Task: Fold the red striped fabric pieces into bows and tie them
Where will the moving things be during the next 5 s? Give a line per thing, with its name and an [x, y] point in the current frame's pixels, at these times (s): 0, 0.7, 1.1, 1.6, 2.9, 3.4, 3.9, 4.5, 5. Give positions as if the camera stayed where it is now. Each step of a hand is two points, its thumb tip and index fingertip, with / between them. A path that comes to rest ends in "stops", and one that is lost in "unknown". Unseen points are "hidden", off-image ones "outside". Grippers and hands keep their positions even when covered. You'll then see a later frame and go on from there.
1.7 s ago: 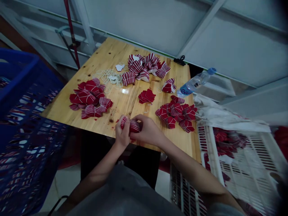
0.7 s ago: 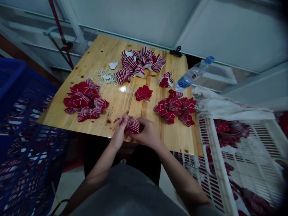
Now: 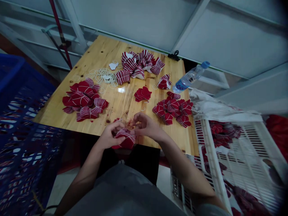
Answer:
red striped fabric bundle: [125, 138] [122, 135] [120, 132] [123, 130] [95, 107] hidden hidden hidden hidden
red striped fabric bundle: [143, 94] [143, 94] [143, 94] [143, 94] [143, 94] [143, 94] [137, 95] [142, 90] [137, 107]
thin white elastic band: [130, 130] [126, 136] [133, 131] [132, 129] hidden hidden hidden hidden hidden
right hand: [130, 135]/[134, 122] [132, 140]/[143, 142] [132, 133]/[128, 123] [130, 134]/[127, 125] [100, 105]/[99, 106] [145, 101]/[148, 84] [138, 103]/[137, 92] [140, 97]/[141, 89] [138, 115]/[133, 102]

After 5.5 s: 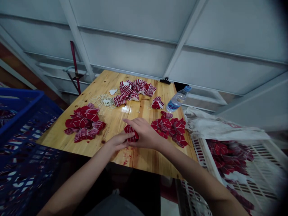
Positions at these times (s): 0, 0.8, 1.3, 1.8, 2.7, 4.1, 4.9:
red striped fabric bundle: [131, 133] [129, 132] [129, 133] [129, 134] [132, 142] [133, 143] [131, 133]
left hand: [135, 133]/[134, 133] [130, 143]/[134, 141] [129, 145]/[137, 139] [132, 146]/[135, 141] [132, 148]/[139, 139] [138, 158]/[138, 141] [126, 139]/[120, 120]

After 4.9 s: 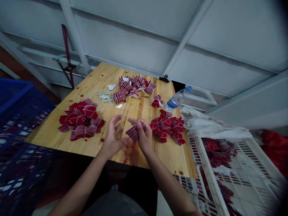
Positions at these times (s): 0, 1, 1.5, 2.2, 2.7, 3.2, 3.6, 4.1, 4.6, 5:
red striped fabric bundle: [134, 132] [118, 131] [104, 126] [104, 128] [104, 132] [102, 131] [109, 132] [123, 136] [134, 143] [133, 146]
thin white elastic band: hidden hidden hidden [114, 105] [114, 107] [112, 104] [125, 122] [140, 133] [143, 138] [137, 133]
left hand: [131, 139]/[123, 118] [118, 133]/[119, 123] [106, 128]/[102, 125] [109, 128]/[102, 126] [109, 132]/[102, 130] [107, 132]/[103, 124] [115, 133]/[116, 128] [130, 141]/[126, 131] [138, 148]/[138, 140] [133, 149]/[134, 147]
right hand: [137, 123]/[133, 124] [123, 119]/[120, 125] [112, 105]/[111, 106] [116, 106]/[115, 106] [117, 109]/[115, 109] [113, 105]/[113, 105] [127, 122]/[128, 122] [144, 134]/[132, 122] [134, 143]/[134, 127] [136, 132]/[143, 133]

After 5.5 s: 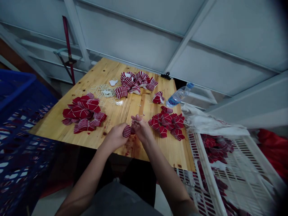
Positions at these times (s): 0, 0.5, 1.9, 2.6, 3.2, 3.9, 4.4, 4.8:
red striped fabric bundle: [128, 131] [126, 126] [118, 144] [121, 151] [131, 143] [137, 123] [162, 128] [166, 125]
thin white elastic band: [135, 122] [127, 128] [125, 139] [136, 152] hidden hidden hidden hidden
left hand: [126, 134]/[129, 132] [124, 133]/[126, 122] [125, 141]/[125, 140] [129, 158]/[122, 151] [125, 148]/[129, 127] [136, 114]/[135, 118] [172, 118]/[166, 118] [166, 136]/[165, 113]
right hand: [137, 115]/[135, 120] [120, 138]/[121, 119] [127, 136]/[134, 138] [133, 150]/[131, 138] [128, 149]/[129, 147] [143, 125]/[143, 123] [163, 131]/[159, 130] [177, 135]/[177, 135]

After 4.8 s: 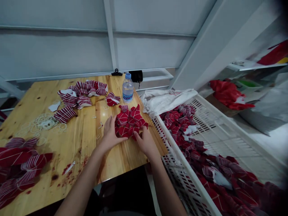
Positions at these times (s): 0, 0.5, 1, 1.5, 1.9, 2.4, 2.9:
red striped fabric bundle: [122, 127] [116, 124] hidden hidden hidden hidden hidden
pile of tied red fabric bundles: [20, 168] [20, 168] [20, 168] [20, 163] [18, 162] [15, 165] outside
left hand: [126, 137]/[116, 115] [120, 131]/[112, 114] outside outside outside outside outside
right hand: [135, 131]/[137, 130] [136, 131]/[139, 136] [58, 175]/[60, 159] outside outside outside outside

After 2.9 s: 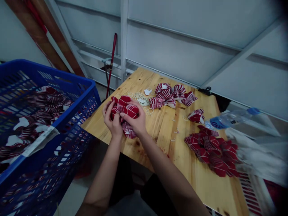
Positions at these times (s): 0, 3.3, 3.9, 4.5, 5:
pile of tied red fabric bundles: [125, 113] outside hidden hidden outside
red striped fabric bundle: hidden hidden hidden [143, 105] outside
right hand: [120, 113]/[126, 104] outside [164, 127]/[157, 114] [150, 114]/[149, 100] unknown

